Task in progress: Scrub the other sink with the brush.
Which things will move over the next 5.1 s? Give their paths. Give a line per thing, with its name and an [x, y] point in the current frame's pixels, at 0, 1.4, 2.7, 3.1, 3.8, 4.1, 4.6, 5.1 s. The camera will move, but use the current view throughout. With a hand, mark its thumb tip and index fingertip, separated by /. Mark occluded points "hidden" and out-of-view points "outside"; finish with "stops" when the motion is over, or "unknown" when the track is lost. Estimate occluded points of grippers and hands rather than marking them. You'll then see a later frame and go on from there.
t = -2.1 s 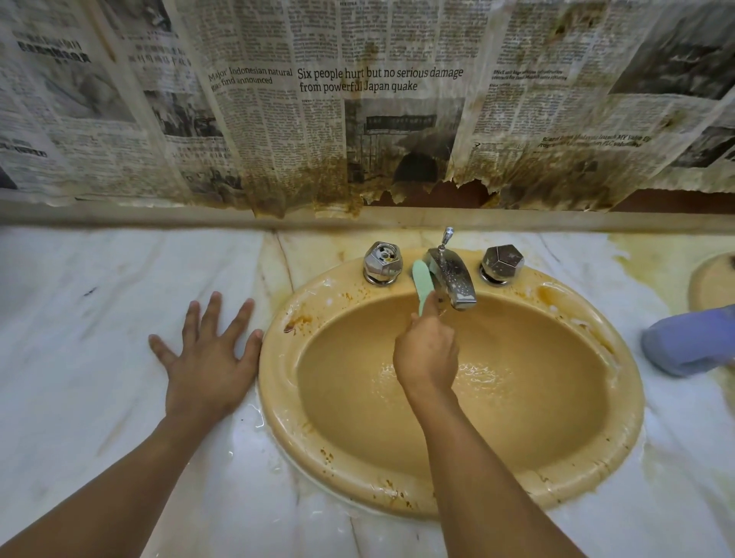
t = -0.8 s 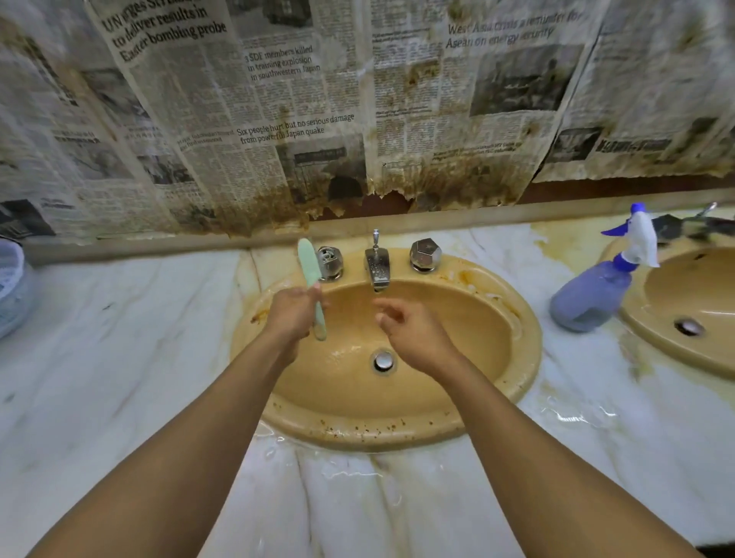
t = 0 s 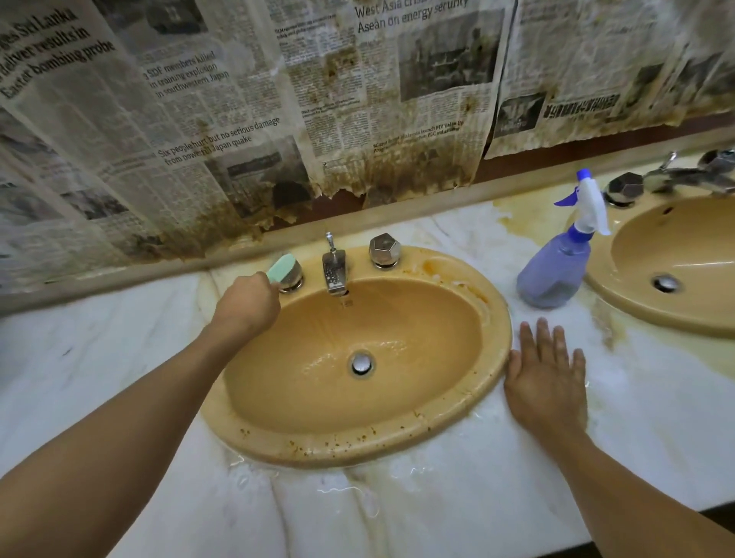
mint green scrub brush: [277, 273] [273, 306] [258, 280] [291, 257] [302, 250] [284, 262] [287, 269] [283, 257]
left hand: [271, 280]/[262, 293] [263, 317]/[250, 323] [251, 281]/[250, 284] [267, 266]/[266, 269] [293, 253]/[290, 254] [277, 266]/[275, 267] [282, 285]/[274, 281] [275, 262]/[274, 263]

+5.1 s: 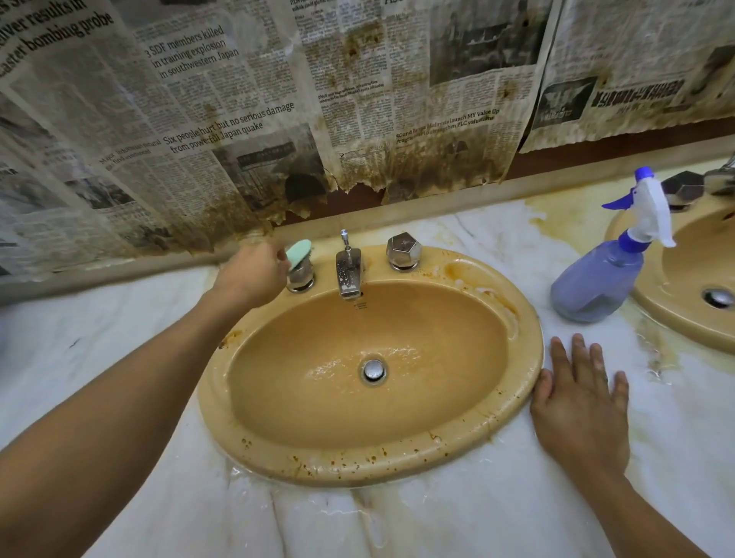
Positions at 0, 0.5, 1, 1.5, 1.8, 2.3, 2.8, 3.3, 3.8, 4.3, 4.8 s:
mint green scrub brush: [294, 255] [253, 289] [272, 285] [244, 329] [231, 311] [214, 325] [230, 310] [292, 320] [272, 301] [207, 397] [200, 411]
left hand: [285, 261]/[284, 261] [245, 296]/[244, 297] [263, 291]/[263, 293] [233, 337]/[232, 338] [220, 324]/[219, 322] [204, 339]/[206, 339] [226, 319]/[228, 323] [279, 329]/[280, 326] [259, 308]/[259, 308] [189, 413]/[186, 418] [183, 430]/[183, 436]

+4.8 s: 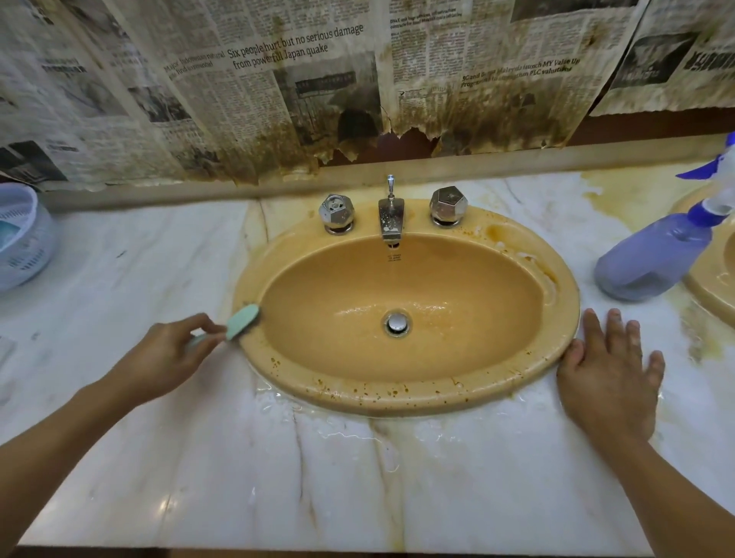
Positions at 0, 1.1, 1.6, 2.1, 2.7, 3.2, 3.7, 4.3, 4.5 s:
mint green scrub brush: [235, 326] [251, 369] [302, 395] [273, 384] [362, 406] [427, 387] [457, 383] [356, 420] [414, 419]
left hand: [219, 340]/[218, 345] [246, 386]/[247, 387] [300, 418]/[302, 417] [274, 408]/[275, 405] [354, 423]/[354, 422] [439, 430]/[433, 414] [299, 447]/[312, 414] [264, 428]/[255, 386] [263, 428]/[257, 385]
right hand: [584, 343]/[599, 316] [584, 346]/[599, 317] [584, 343]/[598, 316] [583, 342]/[597, 316] [577, 392]/[591, 356] [471, 414]/[451, 434] [482, 401]/[484, 428] [381, 456]/[377, 437] [433, 439]/[444, 429]

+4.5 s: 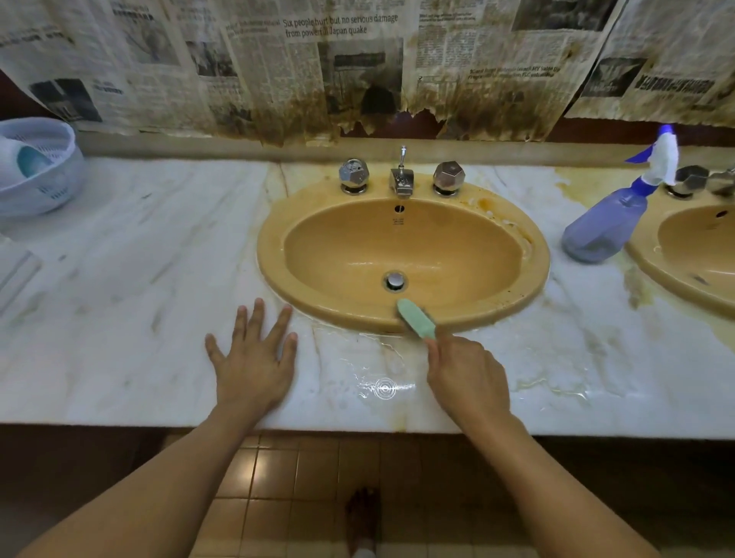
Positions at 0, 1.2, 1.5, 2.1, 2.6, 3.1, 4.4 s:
mint green scrub brush: [420, 323] [443, 318] [518, 303] [531, 285] [537, 264] [519, 284] [551, 256]
left hand: [289, 334]/[282, 304] [330, 319]/[271, 294] [335, 317]/[273, 293] [333, 314]/[269, 275] [333, 311]/[288, 269] [332, 312]/[289, 270] [299, 290]/[275, 272]
right hand: [437, 334]/[443, 335] [457, 327]/[460, 338] [529, 316]/[529, 332] [549, 300]/[552, 313] [552, 271]/[560, 288] [529, 295]/[530, 311] [576, 266]/[580, 278]

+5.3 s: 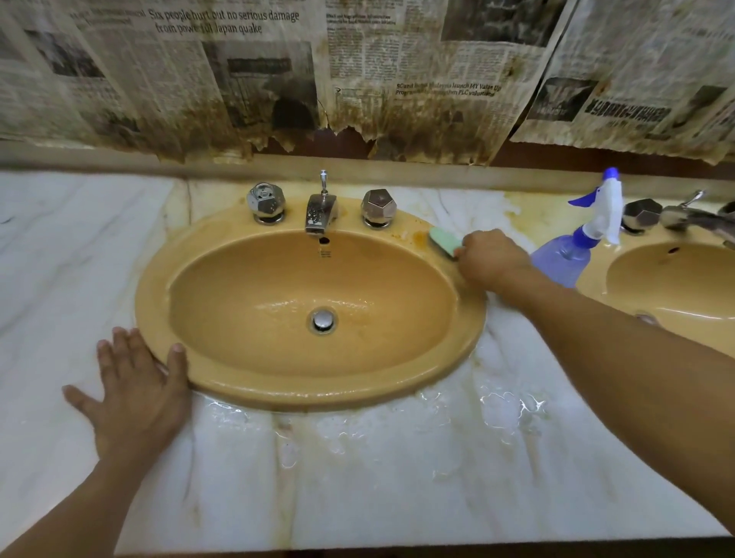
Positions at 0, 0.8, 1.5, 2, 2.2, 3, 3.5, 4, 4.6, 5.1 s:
mint green scrub brush: [447, 244] [390, 231] [412, 233] [418, 212] [409, 229] [444, 230] [387, 233] [324, 190] [311, 186] [364, 242]
left hand: [172, 348]/[129, 334] [171, 348]/[154, 316] [170, 347]/[153, 315] [171, 346]/[154, 314] [171, 346]/[155, 313] stops
right hand: [460, 250]/[468, 257] [406, 230]/[417, 232] [427, 234]/[439, 234] [431, 215]/[440, 223] [431, 226]/[438, 235] [463, 232]/[478, 242] [404, 243]/[412, 246] [344, 210]/[347, 216] [344, 193]/[349, 200] [385, 252]/[395, 262]

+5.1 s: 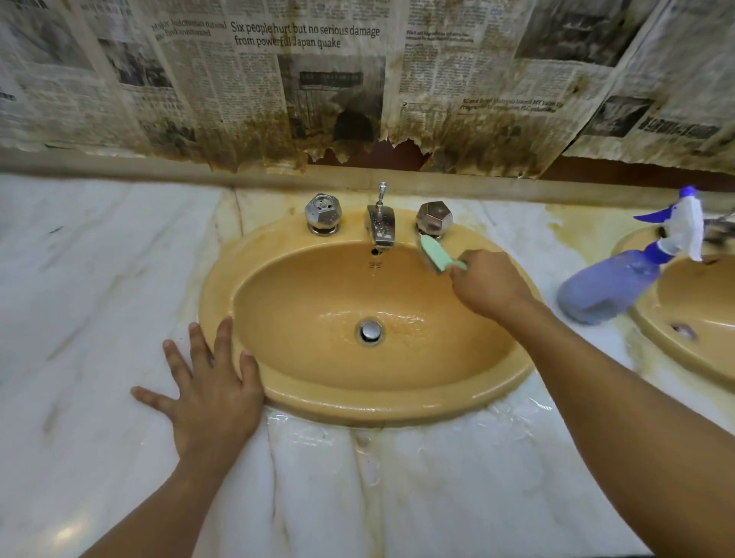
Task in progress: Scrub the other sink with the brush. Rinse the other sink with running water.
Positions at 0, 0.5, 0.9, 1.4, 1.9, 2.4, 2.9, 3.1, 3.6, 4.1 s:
mint green scrub brush: [440, 257] [578, 348] [617, 366] [595, 374] [613, 403] stops
left hand: [243, 355]/[222, 322] [251, 364]/[248, 345] [249, 367]/[246, 350] [251, 363]/[250, 349] [260, 357]/[262, 346] [261, 340]/[264, 342] stops
right hand: [454, 266]/[460, 275] [584, 389]/[578, 377] [606, 411]/[608, 396] [590, 414]/[611, 401] [467, 315]/[493, 284] [427, 216]/[454, 199] [430, 228]/[422, 218] [428, 235]/[416, 220] [426, 233]/[415, 212] [427, 216]/[428, 216]

